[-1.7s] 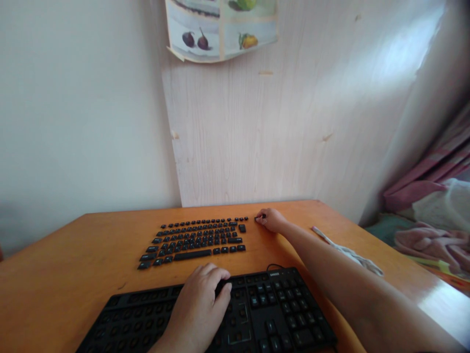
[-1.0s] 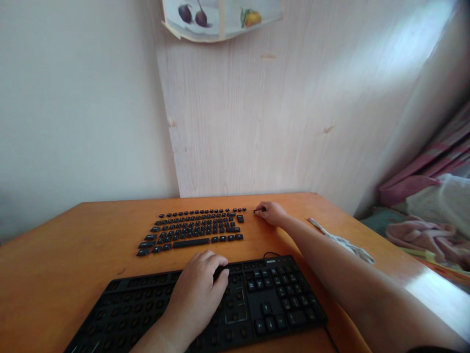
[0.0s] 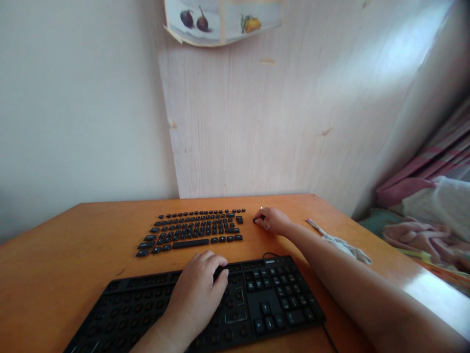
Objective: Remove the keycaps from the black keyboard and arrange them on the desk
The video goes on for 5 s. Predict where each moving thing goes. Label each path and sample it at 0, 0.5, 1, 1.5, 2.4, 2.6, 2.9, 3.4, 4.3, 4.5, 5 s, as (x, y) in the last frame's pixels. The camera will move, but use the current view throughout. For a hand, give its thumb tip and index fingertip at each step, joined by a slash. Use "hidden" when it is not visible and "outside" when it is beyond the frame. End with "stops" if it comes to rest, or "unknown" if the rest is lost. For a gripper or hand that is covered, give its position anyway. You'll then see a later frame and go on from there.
wire keycap puller: (262, 217) (263, 216) (263, 216) (262, 216) (275, 205) (275, 207) (270, 223) (267, 254) (266, 256) (269, 256) (278, 245)
black keycap: (256, 274) (256, 274) (256, 274) (256, 274) (256, 274) (256, 274) (256, 274) (256, 274) (256, 274) (256, 274) (261, 262)
right hand: (258, 222)/(256, 220) (257, 221)/(256, 219) (257, 221)/(256, 219) (257, 221)/(256, 219) (264, 208)/(262, 211) (262, 210)/(264, 213) (255, 228)/(262, 235) (252, 257)/(260, 266) (252, 260)/(257, 267) (256, 259)/(261, 267) (263, 246)/(269, 255)

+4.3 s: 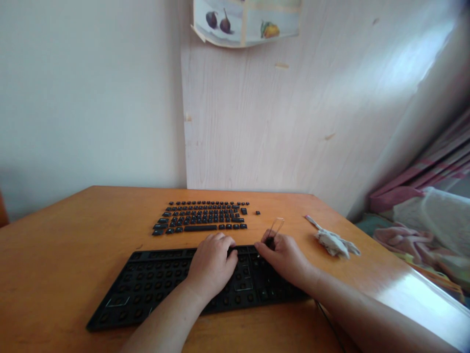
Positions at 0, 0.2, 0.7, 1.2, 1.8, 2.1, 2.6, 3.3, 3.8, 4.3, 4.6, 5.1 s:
wire keycap puller: (270, 240) (273, 241) (282, 231) (278, 237) (274, 243) (270, 250) (271, 242) (273, 211) stops
black keycap: (259, 256) (259, 256) (266, 246) (252, 248) (249, 250) (247, 249) (252, 239) (264, 212) stops
left hand: (233, 251)/(236, 251) (234, 250)/(236, 251) (234, 251)/(236, 250) (248, 257)/(251, 242) (248, 259)/(249, 254) (247, 256)/(247, 250) (248, 252)/(247, 245) (237, 245)/(238, 247) stops
right hand: (258, 244)/(262, 250) (261, 242)/(265, 250) (269, 231)/(273, 240) (262, 236)/(267, 247) (258, 245)/(255, 249) (256, 250)/(250, 244) (259, 243)/(254, 239) (269, 214)/(265, 213) (266, 214)/(263, 213) stops

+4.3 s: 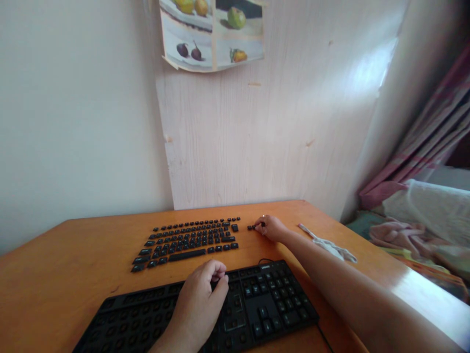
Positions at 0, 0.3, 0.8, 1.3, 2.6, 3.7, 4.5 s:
wire keycap puller: (263, 224) (263, 224) (263, 224) (278, 224) (265, 266) (279, 251) (270, 271)
black keycap: (261, 278) (261, 278) (261, 278) (261, 278) (261, 278) (265, 266) (245, 277)
left hand: (226, 276)/(228, 278) (226, 277)/(229, 277) (226, 277)/(228, 277) (225, 279)/(228, 278) (224, 280)/(228, 278) (230, 291)/(232, 282) (244, 286)/(245, 280)
right hand: (259, 228)/(255, 227) (258, 228)/(255, 227) (258, 228)/(255, 226) (265, 225)/(264, 229) (254, 268)/(263, 277) (264, 253)/(273, 268) (250, 275)/(254, 286)

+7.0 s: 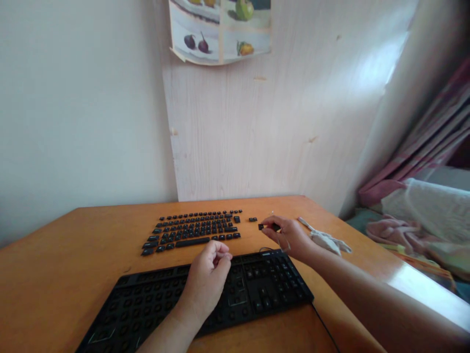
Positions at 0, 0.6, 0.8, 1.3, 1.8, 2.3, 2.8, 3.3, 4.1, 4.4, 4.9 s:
wire keycap puller: (275, 227) (269, 217) (268, 217) (267, 216) (276, 212) (280, 230) (263, 253) (258, 258) (260, 260) (266, 257) (261, 261)
left hand: (231, 256)/(230, 255) (230, 256)/(230, 259) (230, 256)/(230, 260) (231, 257)/(230, 260) (230, 258)/(230, 260) (229, 258)/(230, 259) (229, 260)/(230, 259) (229, 261)/(231, 259) (229, 267)/(233, 265) (231, 271)/(236, 268) (231, 271)/(236, 269)
right hand: (264, 231)/(262, 228) (264, 221)/(262, 219) (263, 221)/(261, 219) (262, 220)/(260, 218) (267, 214)/(265, 217) (266, 231)/(271, 237) (248, 255)/(256, 267) (246, 261)/(252, 271) (247, 263)/(253, 270) (251, 259)/(258, 270) (248, 263)/(254, 271)

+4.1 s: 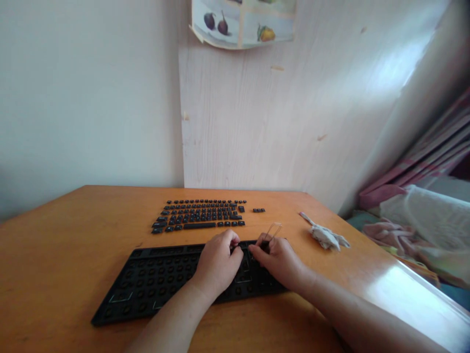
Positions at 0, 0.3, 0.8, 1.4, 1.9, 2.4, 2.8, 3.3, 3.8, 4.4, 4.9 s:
wire keycap puller: (265, 245) (270, 243) (266, 245) (266, 245) (276, 237) (274, 247) (272, 250) (269, 253) (268, 214) (264, 215) (264, 215)
black keycap: (253, 259) (253, 259) (253, 259) (253, 259) (258, 249) (250, 248) (250, 244) (251, 245) (260, 215) (256, 214) (256, 213)
left hand: (235, 249)/(239, 247) (237, 252)/(241, 251) (237, 253)/(242, 251) (238, 254)/(242, 251) (239, 252)/(243, 250) (253, 250)/(253, 248) (250, 252)/(248, 239) (252, 249)/(246, 235) (241, 238)/(240, 237) (242, 241)/(241, 240) (242, 241)/(241, 241)
right hand: (252, 246)/(257, 253) (257, 243)/(262, 253) (253, 247)/(258, 254) (253, 246)/(258, 253) (261, 235)/(267, 245) (258, 245)/(259, 254) (259, 248)/(253, 242) (259, 252)/(254, 247) (263, 217)/(262, 214) (259, 216)/(257, 213) (259, 215)/(258, 213)

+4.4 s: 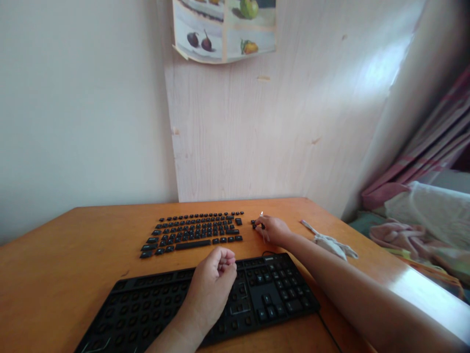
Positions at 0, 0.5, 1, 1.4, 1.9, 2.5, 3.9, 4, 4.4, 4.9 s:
wire keycap puller: (263, 227) (263, 227) (262, 227) (262, 227) (275, 221) (278, 255) (283, 252) (281, 255) (275, 268) (274, 279)
black keycap: (259, 278) (259, 278) (259, 278) (259, 278) (259, 278) (259, 278) (264, 264) (259, 267) (250, 270) (246, 268)
left hand: (237, 263)/(237, 262) (237, 263)/(237, 263) (236, 264)/(237, 263) (237, 264)/(237, 263) (236, 265)/(237, 263) (236, 268)/(237, 264) (240, 277)/(244, 272) (242, 277)/(246, 269) (250, 277)/(252, 271) (247, 278)/(244, 264)
right hand: (258, 228)/(256, 225) (258, 228)/(257, 225) (257, 228)/(256, 226) (258, 228)/(256, 225) (264, 221)/(262, 222) (262, 256)/(269, 268) (267, 252)/(274, 263) (266, 253)/(272, 264) (259, 269)/(260, 276) (258, 277)/(250, 268)

